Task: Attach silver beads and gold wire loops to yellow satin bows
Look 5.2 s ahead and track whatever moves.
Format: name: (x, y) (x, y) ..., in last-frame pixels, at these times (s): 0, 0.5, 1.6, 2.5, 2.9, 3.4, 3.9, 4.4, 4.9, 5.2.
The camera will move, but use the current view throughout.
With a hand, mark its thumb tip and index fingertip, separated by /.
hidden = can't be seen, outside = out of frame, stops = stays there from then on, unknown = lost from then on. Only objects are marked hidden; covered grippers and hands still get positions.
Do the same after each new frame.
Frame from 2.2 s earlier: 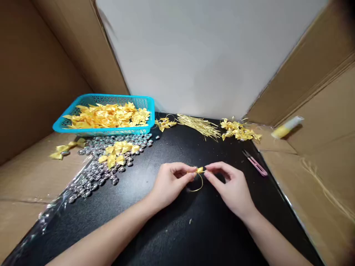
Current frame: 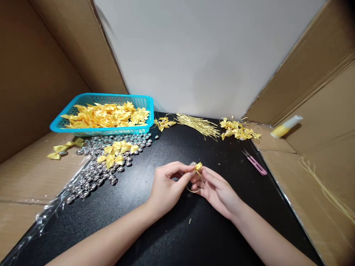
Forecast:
yellow satin bow with silver bead and gold loop: (199, 167) (198, 169) (198, 180) (200, 180) (200, 182) (203, 183) (203, 182) (204, 183) (204, 186) (206, 194)
needle with yellow thread: hidden hidden hidden hidden hidden hidden (199, 169) (206, 173) (212, 171) (220, 169)
left hand: (193, 173)/(198, 172) (197, 173)/(196, 172) (203, 183)/(202, 182) (204, 180)/(195, 173) (204, 181)/(195, 176) (206, 183)/(192, 175) (205, 182)/(187, 175) (205, 183)/(186, 176) (207, 187)/(187, 180) (208, 194)/(190, 184)
right hand: (202, 170)/(195, 172) (202, 172)/(201, 171) (198, 176)/(198, 178) (198, 177)/(200, 181) (199, 174)/(199, 178) (199, 174)/(200, 178) (201, 172)/(201, 175) (214, 164)/(215, 166) (225, 157)/(226, 160) (234, 150)/(235, 152)

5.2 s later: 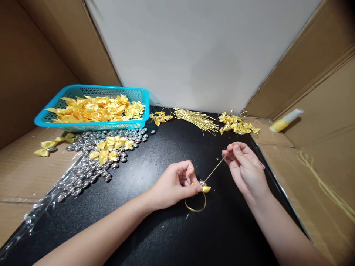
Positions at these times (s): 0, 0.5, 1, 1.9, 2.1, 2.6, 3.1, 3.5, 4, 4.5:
yellow satin bow with silver bead and gold loop: (204, 189) (203, 185) (209, 202) (210, 196) (208, 188) (206, 187) (205, 189) (194, 168) (186, 156) (187, 176)
needle with yellow thread: (219, 164) (218, 173) (217, 173) (219, 167) (221, 167) (231, 172) (229, 175) (206, 182) (207, 186) (220, 154)
left hand: (205, 189)/(187, 180) (205, 185)/(184, 176) (209, 203)/(191, 189) (210, 195)/(192, 186) (208, 187)/(201, 186) (205, 198)/(202, 189) (205, 194)/(205, 192) (192, 173)/(196, 170) (186, 161)/(186, 159) (190, 177)/(193, 181)
right hand: (233, 145)/(234, 147) (229, 145)/(229, 148) (227, 148)/(229, 148) (234, 143)/(239, 143) (241, 140)/(248, 141) (252, 136)/(254, 142) (251, 141)/(259, 152) (226, 174)/(226, 180) (215, 171)/(214, 170) (238, 140)/(238, 137)

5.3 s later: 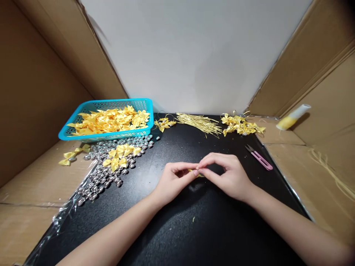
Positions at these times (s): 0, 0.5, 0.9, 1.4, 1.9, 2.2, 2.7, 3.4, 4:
yellow satin bow with silver bead and gold loop: (196, 174) (191, 177) (191, 177) (190, 174) (189, 175) (189, 176) (189, 173) (194, 178) (195, 184)
needle with yellow thread: (198, 168) (193, 159) (189, 158) (187, 156) (190, 163) (190, 160) (192, 162) (196, 163) hidden
left hand: (201, 173)/(202, 169) (195, 165)/(194, 171) (194, 165)/(193, 172) (192, 164)/(191, 172) (191, 163)/(190, 172) (191, 163)/(189, 173) (190, 162)/(190, 170) (195, 167)/(195, 176) (201, 177)/(200, 182)
right hand: (201, 170)/(200, 173) (195, 170)/(194, 169) (195, 169)/(198, 171) (205, 164)/(204, 168) (191, 169)/(195, 166) (195, 164)/(201, 162) (198, 167)/(202, 171) (196, 163)/(192, 159) (191, 169)/(193, 172)

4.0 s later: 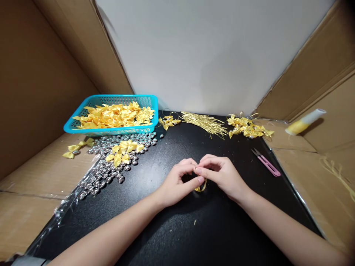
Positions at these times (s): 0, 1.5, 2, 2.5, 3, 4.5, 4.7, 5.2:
yellow satin bow with silver bead and gold loop: (199, 186) (202, 181) (203, 179) (202, 179) (201, 179) (203, 183) stops
needle with yellow thread: hidden (208, 174) (215, 177) (219, 178) (226, 176) (231, 171) (231, 174) (232, 178)
left hand: (205, 179)/(203, 184) (210, 185)/(210, 186) (209, 185)/(210, 185) (210, 186)/(210, 186) (208, 184)/(209, 186) (206, 187)/(207, 186) (207, 186)/(207, 187) (208, 186)/(208, 187)
right hand: (195, 170)/(197, 174) (207, 177)/(209, 178) (216, 173)/(217, 171) (225, 178)/(227, 174) (237, 174)/(237, 167) (248, 168)/(254, 166) stops

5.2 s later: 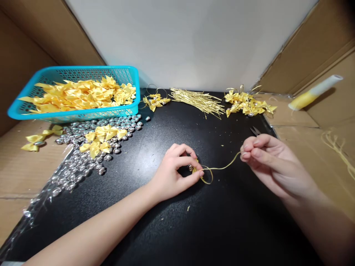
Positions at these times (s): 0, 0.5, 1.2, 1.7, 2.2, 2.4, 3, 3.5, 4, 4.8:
yellow satin bow with silver bead and gold loop: (196, 168) (201, 171) (194, 174) (191, 161) (186, 171) (192, 166) (189, 147) (179, 147) (198, 158) (193, 161)
needle with yellow thread: (230, 163) (225, 167) (221, 154) (210, 156) (222, 150) (227, 149) (216, 156) (206, 159) (207, 165) (206, 155)
left hand: (202, 171)/(202, 173) (203, 171)/(202, 174) (207, 179)/(203, 177) (202, 172)/(198, 136) (191, 156)/(198, 144) (182, 152)/(201, 150) (193, 151)/(182, 132) (191, 149)/(177, 137) (201, 172)/(201, 148) (207, 160)/(196, 148)
right hand: (249, 152)/(257, 148) (225, 152)/(228, 141) (231, 146)/(242, 140) (218, 163)/(227, 162) (234, 151)/(247, 148) (242, 145)/(255, 142) (227, 159)/(239, 158) (220, 162)/(231, 162) (210, 171)/(221, 169) (204, 168)/(206, 158)

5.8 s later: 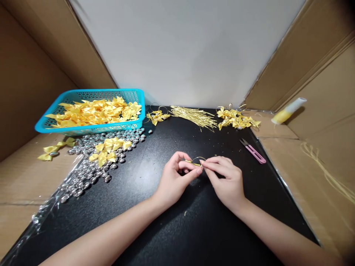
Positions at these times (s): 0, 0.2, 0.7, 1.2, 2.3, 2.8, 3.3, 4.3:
yellow satin bow with silver bead and gold loop: (187, 170) (190, 171) (196, 179) (195, 181) (197, 182) (196, 182) (195, 178) (197, 176)
needle with yellow thread: (196, 164) (200, 164) (201, 164) (201, 163) hidden (199, 171) (204, 174) (206, 173)
left hand: (202, 168)/(190, 164) (204, 171)/(194, 169) (204, 171)/(199, 171) (203, 170)/(201, 171) (203, 169)/(199, 174) (199, 169)/(196, 176) (194, 181)/(190, 187) (197, 181)/(195, 183)
right hand: (206, 166)/(198, 166) (203, 167)/(198, 166) (202, 167)/(200, 162) (201, 168)/(199, 160) (199, 172)/(201, 175) (201, 174)/(202, 178) (211, 164)/(212, 166) (212, 166)/(214, 165)

